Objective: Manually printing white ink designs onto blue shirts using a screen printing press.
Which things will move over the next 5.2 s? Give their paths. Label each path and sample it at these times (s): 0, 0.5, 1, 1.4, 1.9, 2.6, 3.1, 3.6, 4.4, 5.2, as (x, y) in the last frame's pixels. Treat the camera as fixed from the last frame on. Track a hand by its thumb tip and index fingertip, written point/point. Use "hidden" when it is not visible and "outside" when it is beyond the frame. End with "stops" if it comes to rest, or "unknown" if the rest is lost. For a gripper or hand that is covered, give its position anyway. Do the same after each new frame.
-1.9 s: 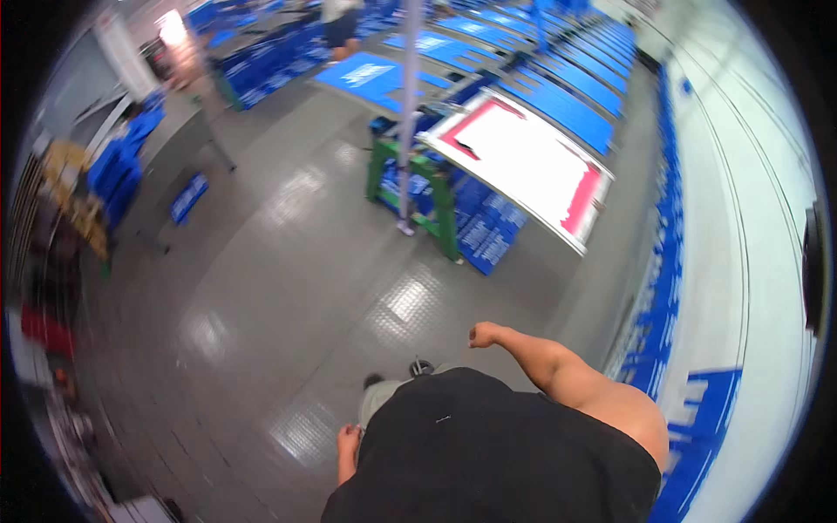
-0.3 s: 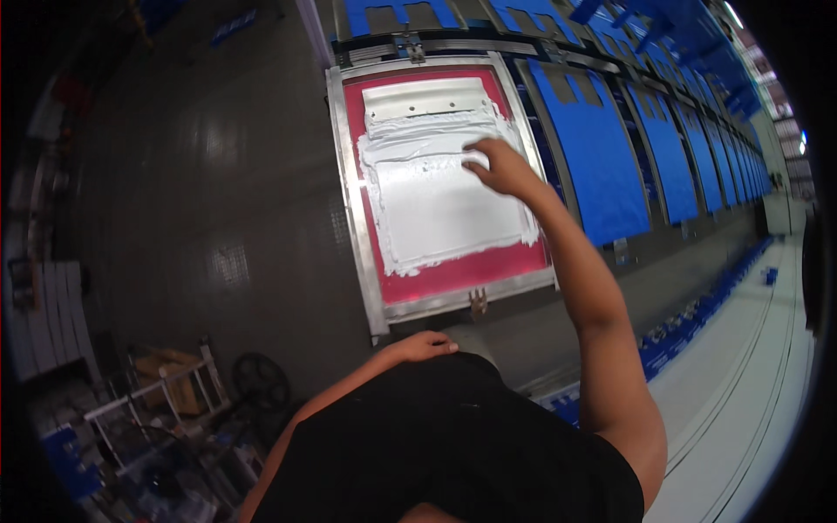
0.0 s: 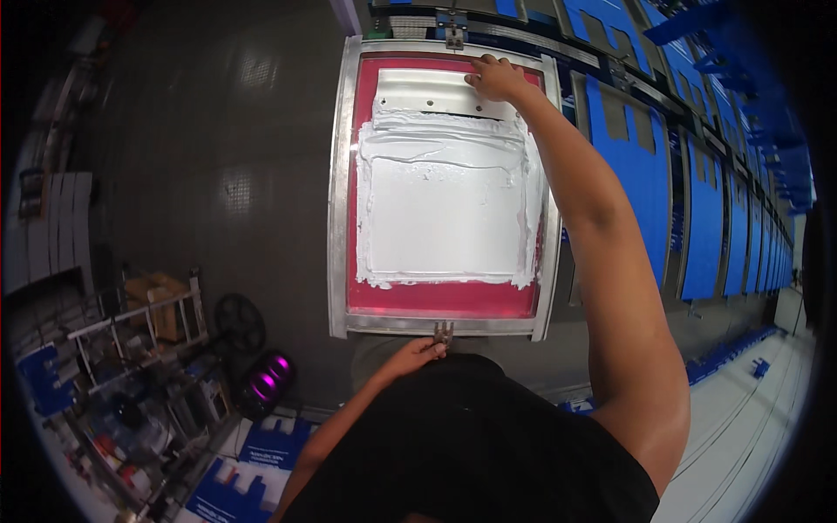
metal-handled squeegee: (442, 93) (442, 110) (458, 208) (461, 257) (446, 151) (448, 295) (447, 295) (446, 251) (449, 253) (454, 158)
left hand: (442, 347)/(446, 351) (449, 346)/(443, 358) (452, 335)/(451, 345) (446, 336)/(444, 343) (425, 203)/(413, 175) (386, 307)/(388, 289) (384, 291)/(391, 277) (381, 251)/(384, 230) (385, 256)/(392, 240) (396, 172)/(390, 155)
right hand: (466, 79)/(473, 64) (486, 112)/(470, 95) (485, 209)/(467, 195) (490, 269)/(474, 249) (483, 149)/(476, 127) (521, 302)/(509, 287) (515, 296)/(503, 280) (522, 249)/(507, 232) (516, 259)/(505, 241) (522, 178)/(508, 162)

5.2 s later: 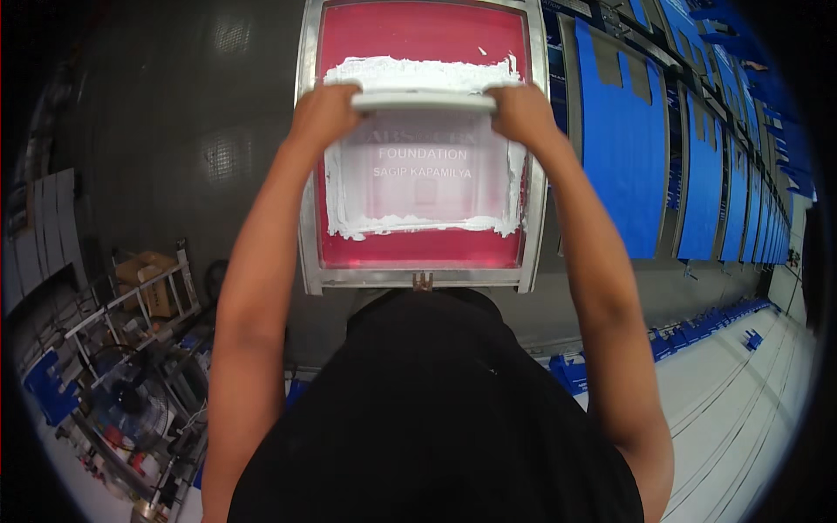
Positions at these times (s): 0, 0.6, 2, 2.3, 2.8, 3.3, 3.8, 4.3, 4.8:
aluminum printing screen frame with red mesh: (421, 136) (421, 136) (420, 139) (414, 143) (417, 134) (426, 135) (436, 143) (446, 159) (445, 159)
metal-handled squeegee: (424, 103) (420, 127) (405, 55) (409, 143) (430, 216) (427, 185) (451, 193) (453, 200) (450, 183)
left hand: (360, 122)/(354, 105) (355, 145)/(355, 124) (429, 299)/(428, 315) (426, 295)/(427, 313) (421, 284)/(414, 297) (273, 202)/(270, 191) (292, 233)/(285, 219) (324, 221)/(320, 208) (321, 211)/(322, 199)
right hand: (501, 122)/(486, 106) (501, 144)/(484, 126) (460, 63)/(440, 44) (466, 156)/(443, 133) (505, 226)/(507, 205) (495, 194)/(507, 183) (535, 207)/(544, 190) (531, 212)/(536, 199) (530, 195)/(534, 178)

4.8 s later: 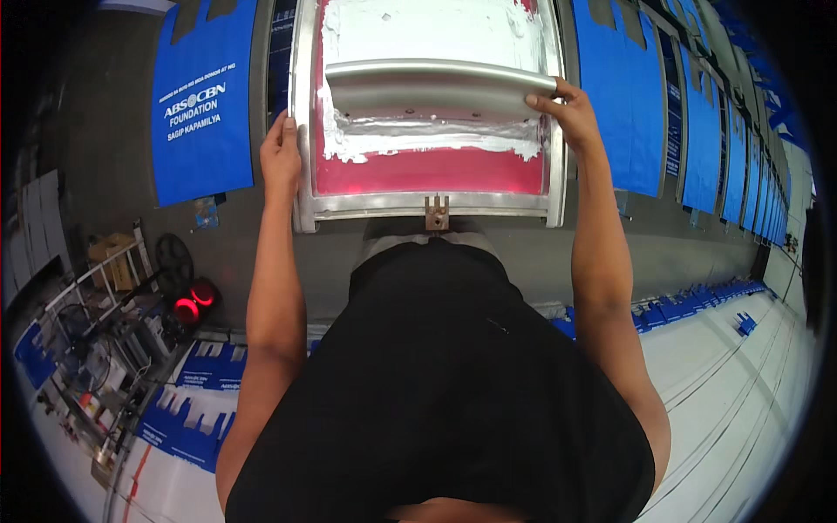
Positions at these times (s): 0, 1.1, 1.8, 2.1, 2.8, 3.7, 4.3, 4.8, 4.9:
metal-handled squeegee: (438, 89) (432, 102) (427, 32) (429, 113) (426, 67) (427, 149) (431, 156) (431, 155) (430, 142)
left hand: (289, 120)/(291, 113) (289, 119)/(287, 112) (353, 45)/(356, 28) (347, 127)/(354, 102) (350, 77)/(355, 59) (345, 164)/(355, 143) (356, 162)/(365, 142) (349, 168)/(360, 147) (355, 154)/(364, 134)
right hand: (528, 101)/(531, 89) (516, 113)/(520, 97) (511, 44)/(496, 27) (517, 126)/(504, 105) (505, 80)/(490, 62) (511, 155)/(496, 142) (508, 167)/(495, 149) (515, 170)/(498, 147) (511, 159)/(496, 137)

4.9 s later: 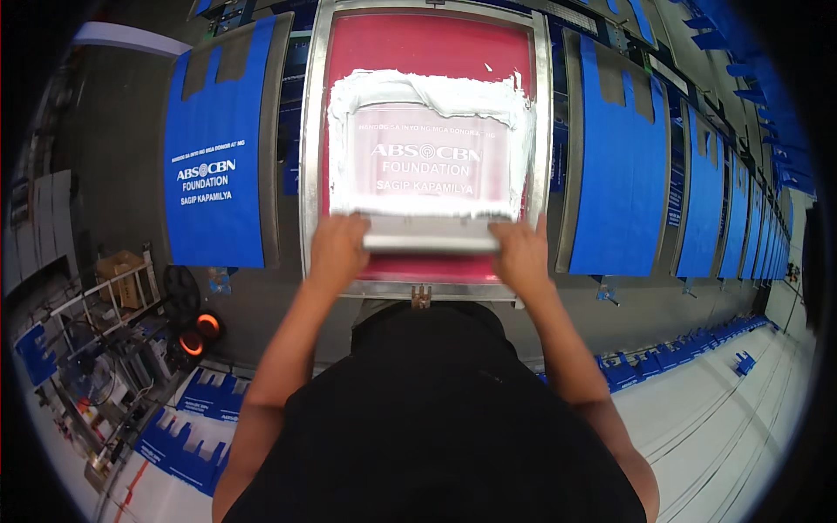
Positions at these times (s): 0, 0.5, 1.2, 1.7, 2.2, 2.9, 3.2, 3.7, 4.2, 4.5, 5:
aluminum printing screen frame with red mesh: (428, 145) (428, 145) (428, 150) (422, 151) (424, 157) (442, 159) (434, 168) (437, 175) (432, 169) stops
metal-handled squeegee: (429, 235) (419, 57) (419, 79) (419, 250) (429, 185) (454, 200) (446, 201) (441, 199) (441, 262) (440, 151) (440, 271)
left hand: (358, 244)/(367, 226) (343, 116)/(316, 88) (431, 312)/(427, 326) (424, 299)/(416, 314) (299, 223)/(282, 218) (330, 219)/(325, 205) (321, 228)/(315, 215) (323, 218)/(316, 208) (382, 273)/(379, 257) (371, 163)/(371, 149) (377, 283)/(377, 267)
right hand: (506, 251)/(493, 228) (518, 79)/(497, 60) (475, 91)/(456, 70) (471, 263)/(458, 239) (510, 200)/(511, 187) (534, 212)/(536, 194) (527, 205)/(531, 187) (522, 208)/(525, 190) (517, 273)/(505, 253) (528, 161)/(514, 142) (517, 274)/(504, 256)

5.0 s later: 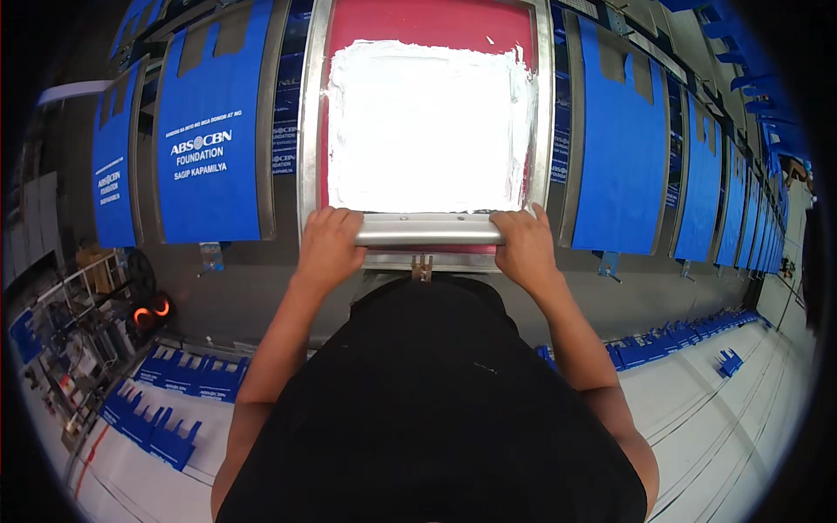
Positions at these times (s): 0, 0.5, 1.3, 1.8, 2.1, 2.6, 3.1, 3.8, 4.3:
metal-handled squeegee: (428, 230) (429, 141) (424, 93) (432, 88) (424, 227) (420, 64) (416, 53) (428, 231) (434, 171)
left hand: (358, 242)/(360, 222) (355, 146)/(360, 128) (363, 103)/(351, 88) (370, 93)/(361, 80) (354, 237)/(363, 218) (355, 61)/(339, 39) (425, 287)/(424, 300) (431, 278)/(425, 296) (395, 242)/(379, 256)
right hand: (508, 238)/(496, 218) (505, 155)/(492, 135) (507, 108)/(494, 95) (508, 104)/(496, 86) (504, 240)/(490, 221) (509, 74)/(490, 56) (480, 62)/(465, 39) (478, 247)/(464, 225) (515, 187)/(516, 171)

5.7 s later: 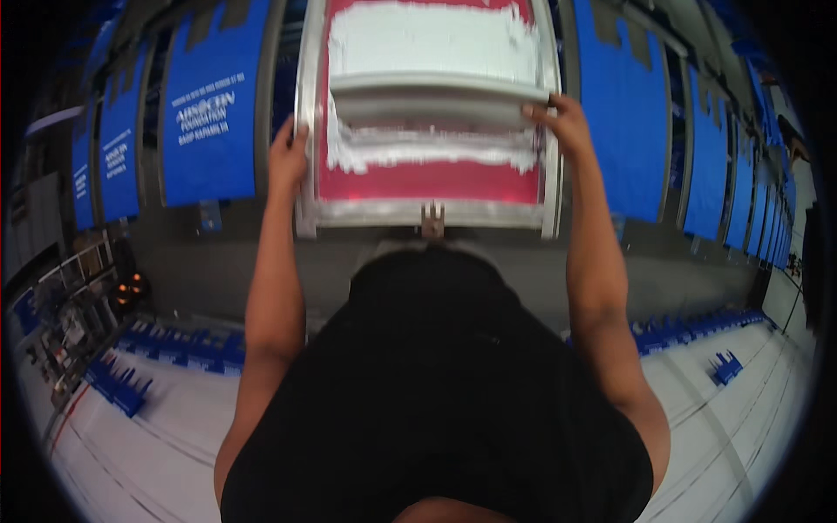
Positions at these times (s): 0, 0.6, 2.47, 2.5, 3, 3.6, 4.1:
metal-handled squeegee: (438, 103) (440, 115) (430, 134) (430, 154) (430, 94) (431, 113) (437, 54)
left hand: (304, 126)/(295, 120) (315, 124)/(296, 110) (357, 131)/(362, 109) (348, 165)/(359, 142) (358, 106)/(355, 85) (357, 123)/(358, 99) (376, 63)/(366, 45)
right hand: (524, 112)/(528, 99) (519, 126)/(522, 112) (517, 135)/(502, 115) (515, 167)/(499, 145) (515, 111)/(501, 94) (517, 128)/(502, 113) (514, 77)/(503, 59)

